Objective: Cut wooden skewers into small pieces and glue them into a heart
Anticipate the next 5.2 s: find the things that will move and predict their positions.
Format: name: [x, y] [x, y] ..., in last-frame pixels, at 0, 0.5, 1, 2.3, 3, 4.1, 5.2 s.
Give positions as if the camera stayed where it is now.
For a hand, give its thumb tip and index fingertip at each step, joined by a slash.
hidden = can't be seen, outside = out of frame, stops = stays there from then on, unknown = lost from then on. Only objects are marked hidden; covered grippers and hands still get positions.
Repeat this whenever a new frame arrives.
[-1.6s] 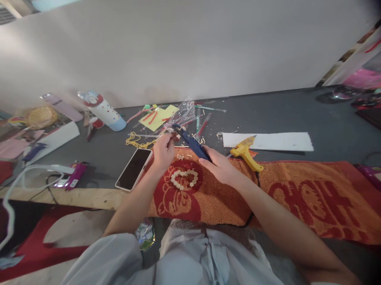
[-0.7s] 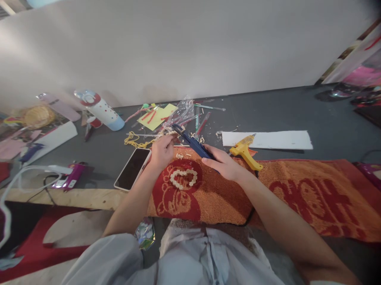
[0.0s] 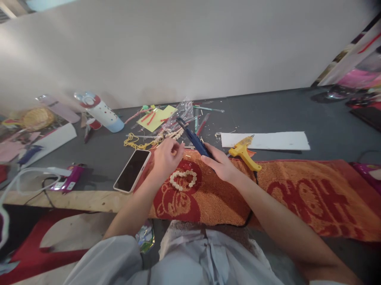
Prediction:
blue cutting pliers: [193, 139] [187, 141] [187, 142] [186, 145] [196, 148] [196, 147] [192, 150]
thin wooden skewer: [170, 135] [161, 141] [160, 142] hidden hidden hidden [168, 135]
left hand: [183, 144]/[179, 147] [199, 156]/[198, 141] [199, 156]/[197, 141] [175, 150]/[179, 147] [175, 143]/[178, 138] [197, 144]/[185, 133] [171, 140]/[176, 143]
right hand: [200, 156]/[196, 148] [195, 161]/[189, 149] [195, 161]/[188, 149] [200, 154]/[193, 157] [200, 146]/[197, 159] [203, 151]/[194, 155] [197, 172]/[191, 153]

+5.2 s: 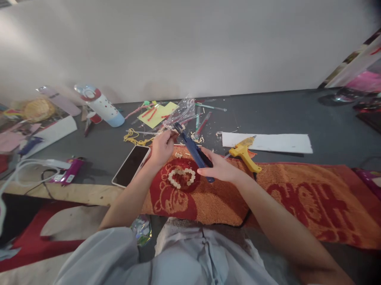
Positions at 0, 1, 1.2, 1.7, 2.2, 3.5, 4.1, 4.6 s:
blue cutting pliers: [192, 148] [190, 147] [191, 147] [192, 147] [191, 146] hidden [188, 140] [188, 140]
left hand: [171, 138]/[176, 140] [172, 139]/[176, 138] [173, 139]/[176, 137] [172, 139]/[177, 140] [172, 139]/[178, 137] [187, 146]/[182, 149] [201, 159]/[195, 142] [200, 158]/[195, 143]

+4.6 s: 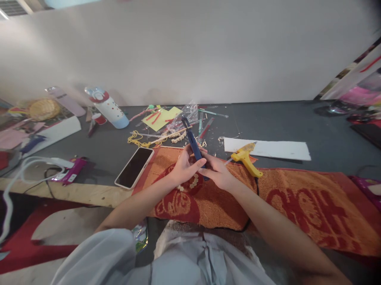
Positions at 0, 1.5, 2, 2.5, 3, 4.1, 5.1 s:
blue cutting pliers: [193, 143] [192, 147] [192, 150] [196, 147] [194, 154] [200, 145] [199, 146]
left hand: [205, 160]/[199, 146] [172, 142]/[177, 143] [171, 142]/[177, 140] [168, 135]/[169, 133] [179, 143]/[182, 140] [174, 158]/[178, 155] [182, 160]/[185, 155]
right hand: [195, 168]/[190, 156] [198, 168]/[192, 153] [199, 169]/[192, 154] [202, 165]/[198, 153] [201, 169]/[201, 151] [203, 162]/[207, 157] [203, 164]/[206, 158]

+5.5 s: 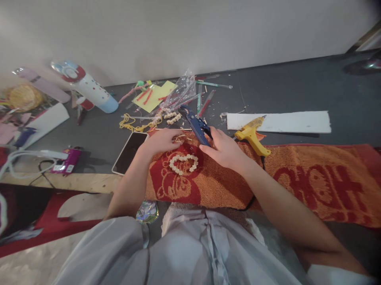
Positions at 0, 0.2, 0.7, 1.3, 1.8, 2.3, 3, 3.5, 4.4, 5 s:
thin wooden skewer: hidden hidden hidden hidden hidden hidden [168, 117] [167, 126] [170, 133] [170, 126]
left hand: [180, 143]/[186, 137] [180, 143]/[185, 137] [176, 142]/[179, 136] [177, 142]/[182, 135] [174, 142]/[178, 135] [176, 141]/[179, 136] [167, 125]/[168, 128] [167, 129]/[168, 129] [172, 138]/[175, 138] [175, 140]/[177, 139]

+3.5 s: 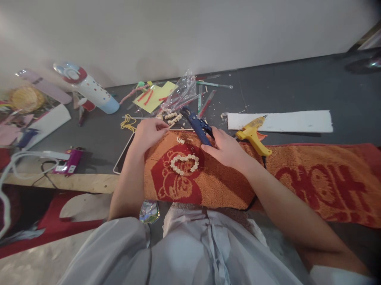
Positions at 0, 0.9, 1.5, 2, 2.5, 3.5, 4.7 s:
thin wooden skewer: [168, 127] [171, 134] [171, 127] [171, 120] [171, 132] [165, 156] [164, 157]
left hand: [168, 129]/[169, 129] [173, 138]/[176, 138] [176, 140]/[178, 139] [170, 126]/[173, 127] [175, 134]/[174, 137] [174, 144]/[169, 146] [175, 143]/[172, 144]

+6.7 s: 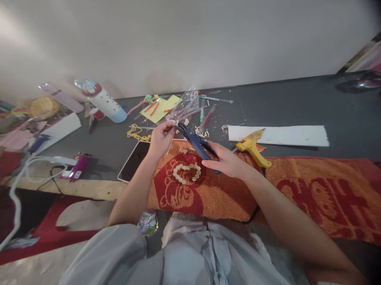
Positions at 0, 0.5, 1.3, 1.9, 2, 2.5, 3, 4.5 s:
blue cutting pliers: [195, 142] [196, 142] [194, 142] [195, 141] [195, 141] [194, 141] [200, 133] [192, 134]
thin wooden skewer: [173, 131] [170, 126] [169, 129] [169, 131] [169, 131] [168, 133] [174, 127] [165, 129]
left hand: [177, 128]/[177, 128] [177, 127]/[165, 125] [178, 130]/[164, 127] [177, 129]/[177, 138] [177, 130]/[177, 138] [178, 132]/[179, 139] [191, 136]/[184, 139] [200, 142]/[197, 136]
right hand: [201, 162]/[198, 147] [203, 160]/[196, 147] [205, 158]/[197, 144] [205, 157]/[197, 143] [205, 157]/[197, 144] [204, 157]/[196, 144] [203, 150]/[198, 139] [197, 154]/[190, 141]

